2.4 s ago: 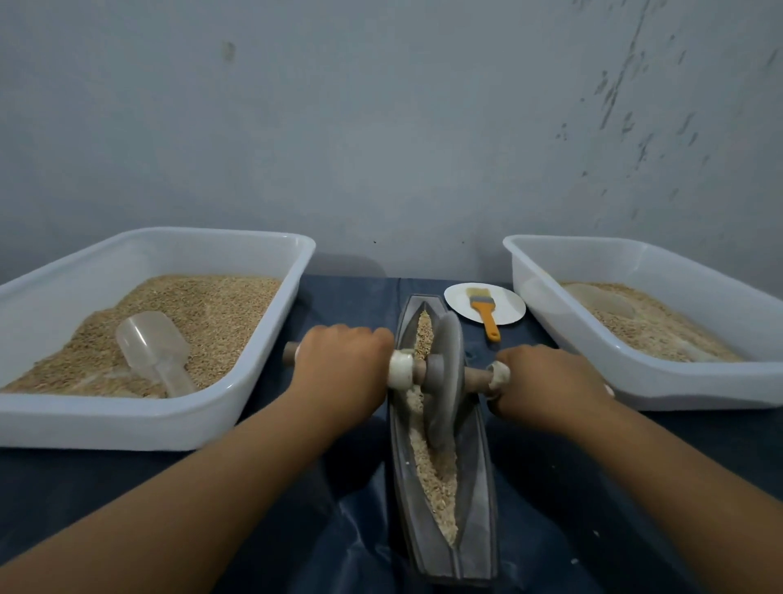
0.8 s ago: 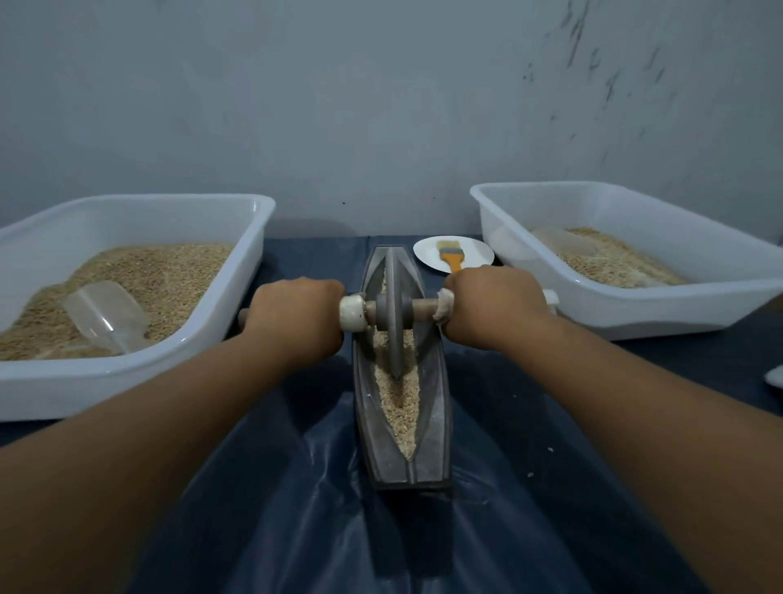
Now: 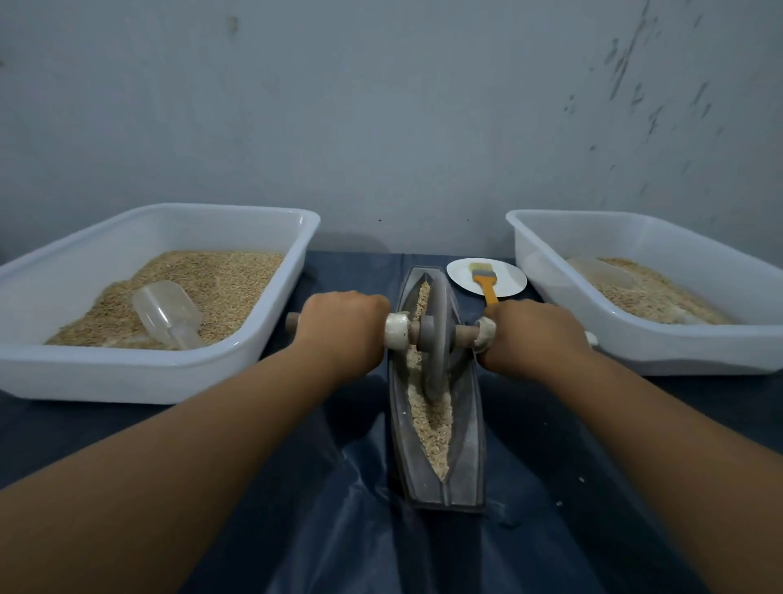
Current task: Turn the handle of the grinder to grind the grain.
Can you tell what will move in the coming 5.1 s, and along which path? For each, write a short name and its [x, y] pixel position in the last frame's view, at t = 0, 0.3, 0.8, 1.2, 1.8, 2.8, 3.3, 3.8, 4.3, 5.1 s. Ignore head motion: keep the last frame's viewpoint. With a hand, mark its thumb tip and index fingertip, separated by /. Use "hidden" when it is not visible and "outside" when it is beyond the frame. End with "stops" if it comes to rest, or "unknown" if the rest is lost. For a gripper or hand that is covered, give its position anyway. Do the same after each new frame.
grey grinding wheel with wooden handles: [437, 334] [445, 336] [444, 332] [434, 355] [435, 314] [436, 301] [439, 318] [446, 340] [444, 365] [435, 344]
left hand: [375, 329]/[376, 320] [378, 333]/[377, 324] [385, 332]/[380, 318] [360, 362]/[361, 351] [376, 312]/[376, 301] [385, 306]/[381, 292] [382, 318]/[381, 303] [379, 336]/[380, 324] [354, 362]/[348, 354] [356, 343]/[352, 337]
right hand: [481, 344]/[494, 340] [482, 348]/[494, 347] [480, 343]/[493, 345] [486, 359]/[503, 355] [474, 319]/[482, 318] [473, 325]/[483, 315] [487, 348]/[486, 335] [492, 367]/[495, 357] [508, 375]/[525, 370] [489, 349]/[509, 349]

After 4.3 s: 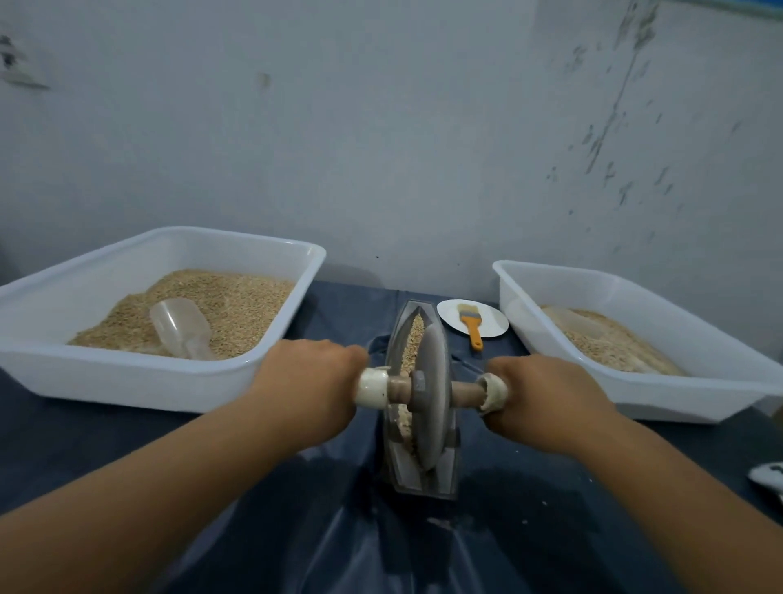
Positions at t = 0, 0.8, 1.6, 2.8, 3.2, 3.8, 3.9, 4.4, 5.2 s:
grey grinding wheel with wooden handles: [432, 392] [424, 375] [433, 392] [430, 361] [424, 360] [426, 348] [428, 356] [423, 348] [431, 359]
left hand: [354, 383]/[350, 375] [354, 368]/[352, 362] [337, 387]/[342, 378] [367, 345]/[368, 337] [356, 356]/[357, 349] [365, 341]/[366, 332] [361, 348]/[362, 339] [367, 341]/[363, 335] [363, 351]/[363, 342]
right hand: [487, 405]/[501, 401] [472, 382]/[489, 383] [486, 405]/[503, 402] [471, 366]/[476, 368] [469, 362]/[479, 360] [466, 348]/[472, 346] [473, 363]/[481, 361] [468, 349]/[473, 346] [469, 376]/[480, 374]

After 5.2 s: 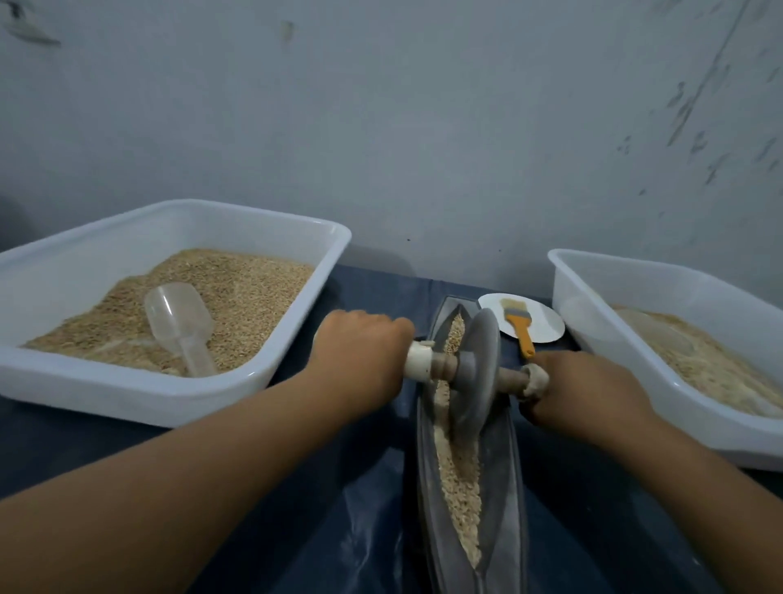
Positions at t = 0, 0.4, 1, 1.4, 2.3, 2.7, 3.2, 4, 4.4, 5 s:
grey grinding wheel with wooden handles: [476, 374] [473, 366] [470, 363] [482, 419] [471, 399] [472, 366] [466, 429] [479, 394] [483, 431] [467, 349]
left hand: [391, 358]/[392, 348] [391, 358]/[395, 344] [390, 359]/[396, 344] [376, 404]/[388, 387] [384, 385]/[392, 375] [396, 351]/[397, 345] [375, 430]/[368, 419] [393, 379]/[398, 361] [383, 404]/[389, 398] [399, 349]/[399, 335]
right hand: [523, 396]/[537, 394] [526, 409]/[530, 398] [522, 397]/[529, 389] [547, 467]/[556, 454] [535, 435]/[539, 426] [521, 389]/[528, 385] [538, 441]/[557, 442] [523, 421]/[537, 417] [548, 469]/[561, 465] [521, 370]/[522, 360]

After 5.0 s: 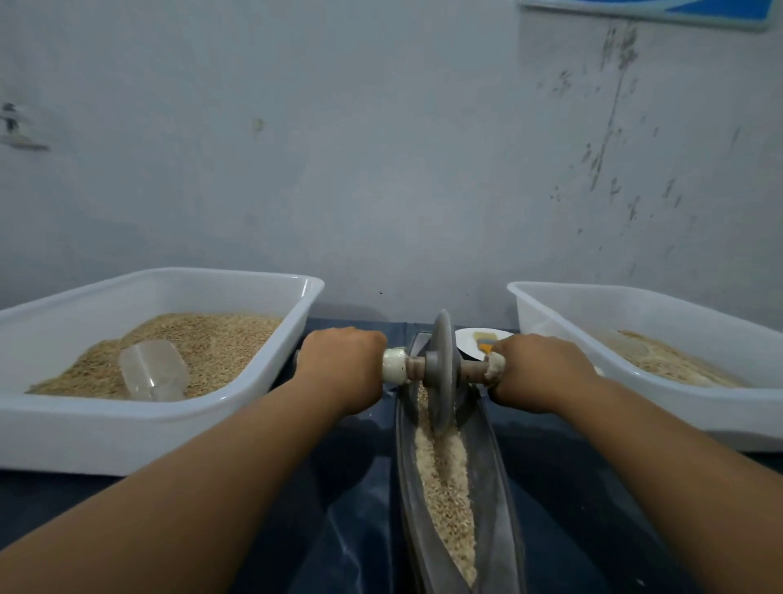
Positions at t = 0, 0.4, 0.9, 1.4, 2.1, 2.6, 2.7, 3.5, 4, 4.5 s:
grey grinding wheel with wooden handles: [442, 370] [449, 428] [443, 379] [439, 389] [451, 399] [445, 375] [448, 386] [447, 384] [452, 405] [443, 359]
left hand: [377, 378]/[375, 363] [353, 437]/[356, 424] [373, 384]/[375, 371] [367, 396]/[370, 386] [370, 397]/[376, 385] [375, 377]/[376, 363] [374, 385]/[377, 372] [373, 383]/[375, 373] [370, 397]/[370, 391] [384, 365]/[385, 351]
right hand: [496, 385]/[495, 376] [530, 444]/[540, 436] [497, 391]/[506, 382] [499, 397]/[508, 390] [512, 421]/[521, 419] [498, 395]/[495, 383] [502, 407]/[511, 397] [504, 400]/[515, 394] [511, 425]/[523, 419] [487, 368]/[500, 366]

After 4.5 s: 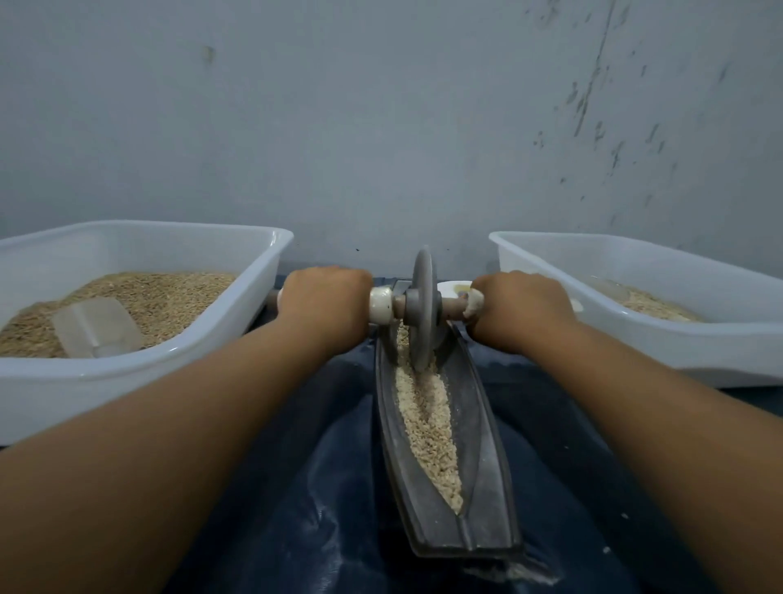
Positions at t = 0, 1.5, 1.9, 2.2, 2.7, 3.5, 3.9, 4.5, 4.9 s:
grey grinding wheel with wooden handles: [423, 307] [421, 331] [426, 309] [432, 336] [429, 334] [414, 315] [416, 307] [429, 330] [428, 332]
left hand: [361, 316]/[361, 301] [350, 344]/[354, 330] [367, 320]/[368, 302] [350, 327]/[353, 321] [349, 335]/[349, 327] [357, 327]/[355, 315] [364, 322]/[360, 309] [359, 335]/[360, 322] [356, 348]/[359, 331]
right hand: [470, 315]/[483, 313] [477, 339]/[489, 328] [469, 325]/[482, 320] [483, 365]/[473, 358] [478, 353]/[488, 346] [464, 327]/[474, 313] [464, 321]/[469, 309] [473, 358]/[480, 343] [478, 358]/[479, 344]

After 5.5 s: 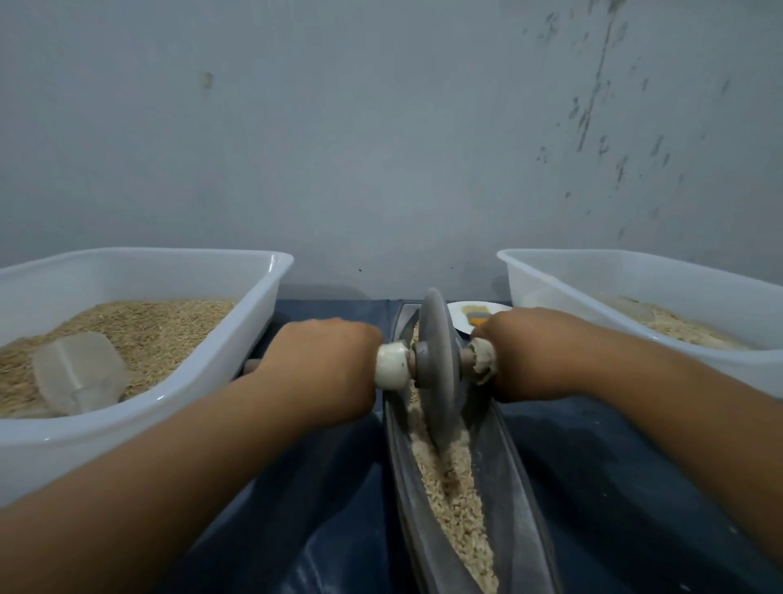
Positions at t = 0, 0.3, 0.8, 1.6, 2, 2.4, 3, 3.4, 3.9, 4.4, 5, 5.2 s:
grey grinding wheel with wooden handles: [437, 364] [428, 323] [439, 341] [430, 326] [427, 335] [439, 368] [435, 357] [442, 358] [434, 349] [434, 350] [441, 333] [447, 355]
left hand: [371, 380]/[373, 360] [367, 332]/[370, 316] [359, 334]/[358, 326] [330, 321]/[334, 320] [333, 341]/[333, 336] [326, 369]/[326, 365] [328, 366]/[324, 360] [332, 359]/[330, 357] [331, 353]/[330, 352] [332, 354]/[333, 351] [352, 329]/[357, 318] [349, 345]/[348, 338]
right hand: [490, 378]/[493, 369] [495, 338]/[489, 330] [511, 360]/[517, 354] [502, 341]/[507, 330] [502, 345]/[502, 336] [522, 379]/[533, 373] [510, 361]/[521, 354] [512, 370]/[521, 363] [504, 357]/[515, 352] [504, 358]/[514, 352] [496, 356]/[507, 348] [505, 386]/[502, 381]

